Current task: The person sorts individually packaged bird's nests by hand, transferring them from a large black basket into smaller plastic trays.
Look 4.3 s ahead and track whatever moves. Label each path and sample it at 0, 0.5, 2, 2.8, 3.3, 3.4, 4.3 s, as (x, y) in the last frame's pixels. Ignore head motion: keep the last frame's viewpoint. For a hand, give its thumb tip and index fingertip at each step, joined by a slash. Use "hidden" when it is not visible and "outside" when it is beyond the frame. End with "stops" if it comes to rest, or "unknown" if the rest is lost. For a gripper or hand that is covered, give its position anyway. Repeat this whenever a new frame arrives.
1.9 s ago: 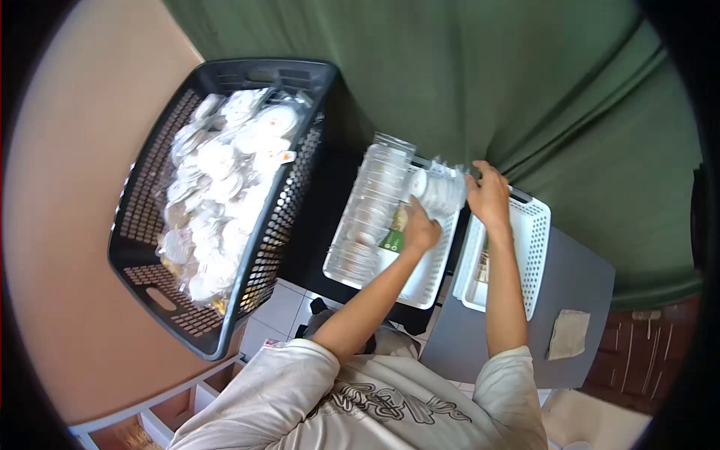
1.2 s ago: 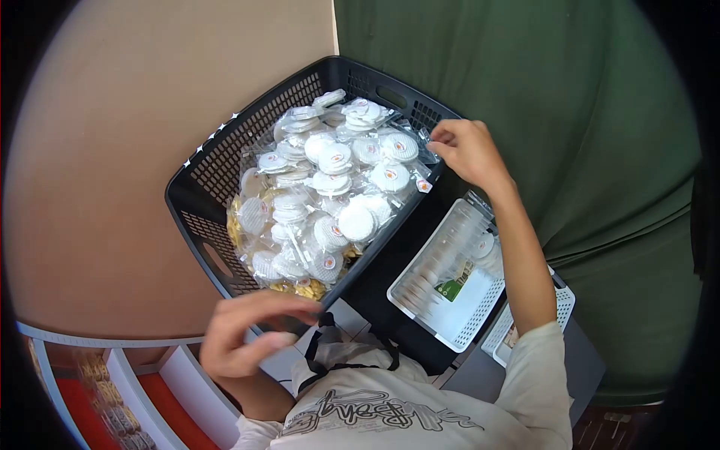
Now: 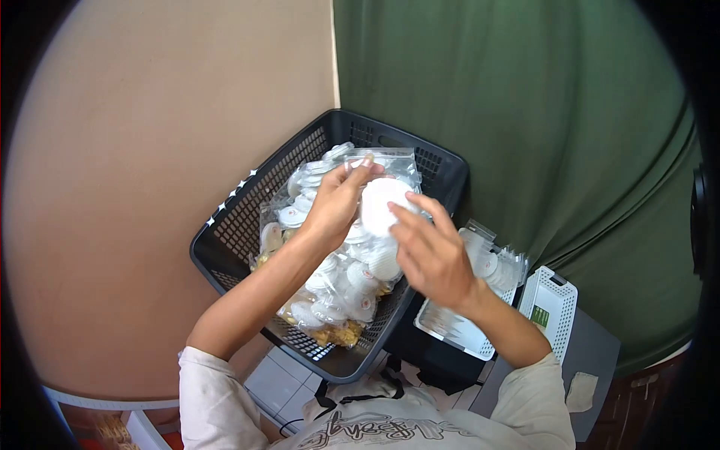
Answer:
clear packet of white bird's nests: (385, 202) (476, 243) (517, 355) (525, 275) (499, 266) (495, 263) (487, 263)
left hand: (371, 161)/(377, 176) (464, 193)/(460, 206) (490, 376)/(490, 368) (431, 299)/(422, 297) (329, 278)/(320, 287) (323, 277)/(315, 287) (341, 285)/(328, 279)
right hand: (399, 246)/(392, 223) (465, 279)/(463, 249) (533, 365)/(538, 358) (536, 266)/(529, 260) (515, 254)/(506, 251) (508, 254)/(501, 249) (487, 274)/(485, 272)

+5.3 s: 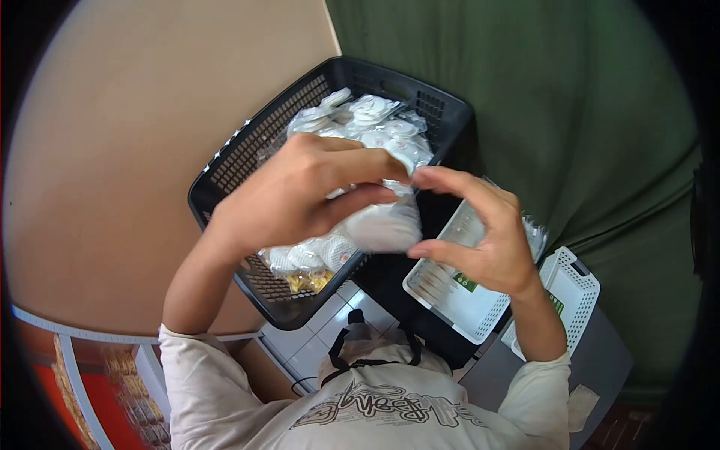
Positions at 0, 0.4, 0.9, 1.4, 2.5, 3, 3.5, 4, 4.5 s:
clear packet of white bird's nests: (382, 220) (460, 271) (466, 334) (459, 349) (519, 232) (524, 233) (506, 229) (502, 228) (498, 230)
left hand: (381, 201)/(391, 182) (455, 241)/(429, 244) (465, 362)/(441, 346) (440, 374)/(428, 355) (505, 252)/(508, 221) (508, 249)/(513, 221) (500, 268)/(483, 246) (499, 258)/(493, 246) (495, 249)/(494, 248)
right hand: (416, 239)/(424, 182) (485, 255)/(483, 244) (466, 357)/(482, 355) (486, 376)/(496, 371) (530, 226)/(526, 230) (525, 232)/(534, 217) (520, 216)/(516, 212) (519, 207)/(514, 211) (511, 226)/(508, 220)

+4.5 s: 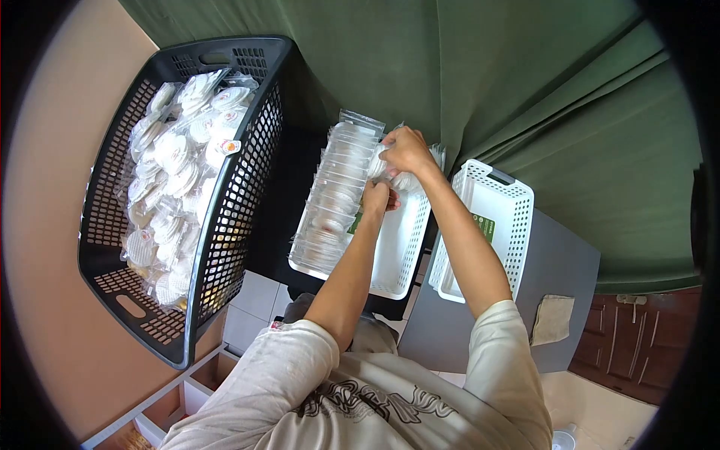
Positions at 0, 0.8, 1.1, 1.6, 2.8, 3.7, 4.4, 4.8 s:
clear packet of white bird's nests: (380, 163) (383, 180) (380, 166) hidden hidden hidden hidden hidden
clear packet of white bird's nests: hidden hidden hidden hidden (81, 266) (90, 351) (279, 303) (335, 308)
left hand: (386, 184)/(386, 183) (395, 200)/(366, 185) (414, 228)/(409, 206) (162, 416)/(161, 388) (70, 260)/(74, 259) (63, 302)/(65, 293) (244, 294)/(223, 312) (322, 315)/(277, 295)
right hand: (390, 156)/(385, 149) (382, 163)/(387, 157) (387, 144)/(395, 139) (138, 246)/(140, 233) (64, 241)/(63, 228) (64, 327)/(63, 313) (379, 268)/(396, 261) (345, 335)/(364, 325)

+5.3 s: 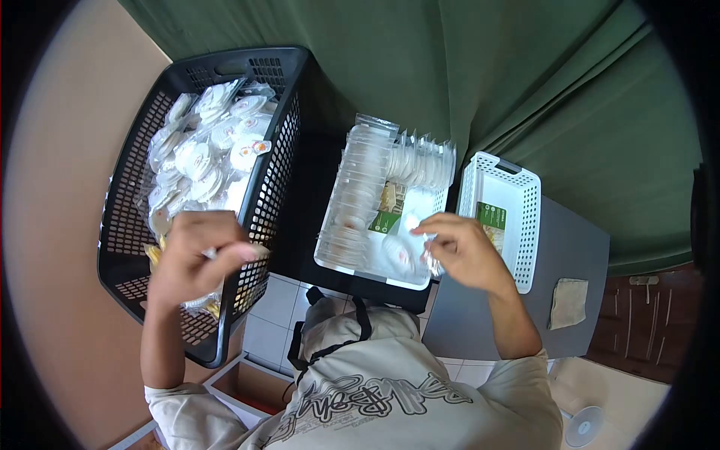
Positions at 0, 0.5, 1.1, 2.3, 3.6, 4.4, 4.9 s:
clear packet of white bird's nests: (404, 254) (431, 218) (425, 210) hidden (422, 213) stops
clear packet of white bird's nests: (198, 160) (198, 160) (198, 160) (149, 160) hidden (298, 349) (290, 315)
left hand: (260, 254)/(242, 257) (174, 227)/(170, 245) (164, 215)/(165, 216) (144, 204)/(146, 177) (271, 340)/(253, 339) (293, 390)/(276, 376) (285, 362)/(254, 361)
right hand: (432, 249)/(416, 237) (441, 208)/(446, 201) (444, 210)/(454, 195) (258, 227)/(267, 208) (271, 338)/(283, 328) (328, 379)/(332, 366) (407, 335)/(444, 299)

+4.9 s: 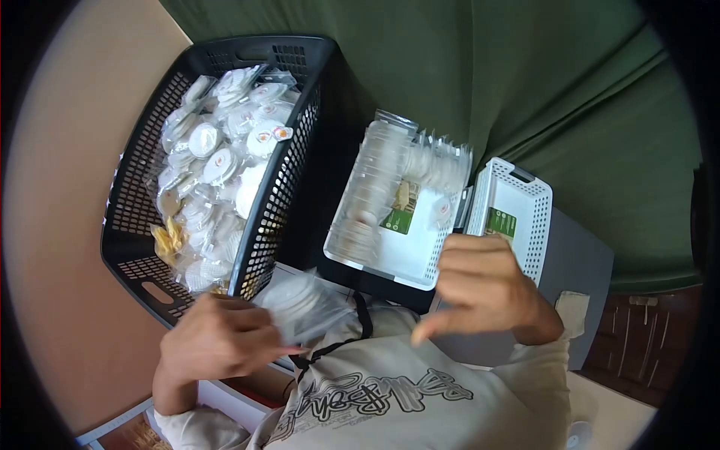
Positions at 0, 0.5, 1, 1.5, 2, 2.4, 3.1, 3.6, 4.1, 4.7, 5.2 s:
clear packet of white bird's nests: (302, 306) (422, 267) (433, 204) (431, 212) stops
clear packet of white bird's nests: (263, 138) (263, 138) (263, 138) (263, 138) (263, 138) (266, 145) (272, 203) (276, 274) (330, 304) (376, 326) (373, 277)
left hand: (294, 354)/(262, 351) (247, 269)/(224, 265) (201, 204)/(196, 208) (237, 157)/(230, 178) (254, 129)/(226, 144) (266, 138)/(249, 133) (275, 223)/(249, 182) (282, 230)/(272, 237) (327, 370)/(297, 348) (344, 357)/(318, 337) (362, 317)/(332, 294)
right hand: (422, 333)/(461, 299) (455, 245)/(437, 232) (436, 199)/(442, 195) (442, 204)/(453, 207) (442, 207)/(453, 208) (445, 203)/(452, 202) (335, 119)/(326, 102) (297, 239)/(294, 224) (339, 351)/(352, 339) (417, 348)/(438, 337) (426, 303)/(458, 295)

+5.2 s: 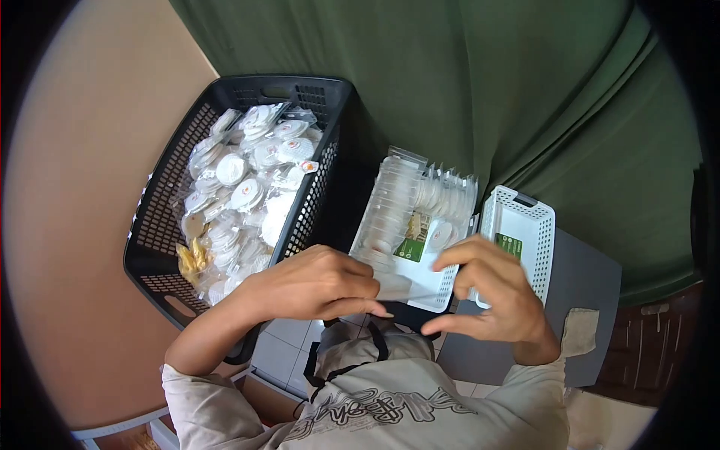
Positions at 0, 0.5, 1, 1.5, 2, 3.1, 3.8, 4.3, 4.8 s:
clear packet of white bird's nests: (389, 286) (436, 253) (434, 236) (434, 237) (423, 234) stops
clear packet of white bird's nests: (248, 195) (248, 195) (248, 195) (231, 181) (238, 169) (339, 335) (362, 360) (402, 331) (432, 242)
left hand: (380, 318)/(355, 300) (238, 199)/(234, 197) (245, 235)/(233, 206) (201, 191)/(206, 183) (188, 180)/(200, 162) (339, 339)/(309, 333) (337, 400)/(326, 390) (367, 361)/(356, 354) (425, 277)/(412, 254)
right hand: (434, 300)/(460, 292) (448, 244)/(441, 240) (442, 226)/(444, 225) (441, 230)/(449, 228) (449, 215)/(456, 208) (332, 337)/(351, 325) (405, 383)/(400, 377) (429, 371)/(446, 327) (438, 232)/(430, 231)

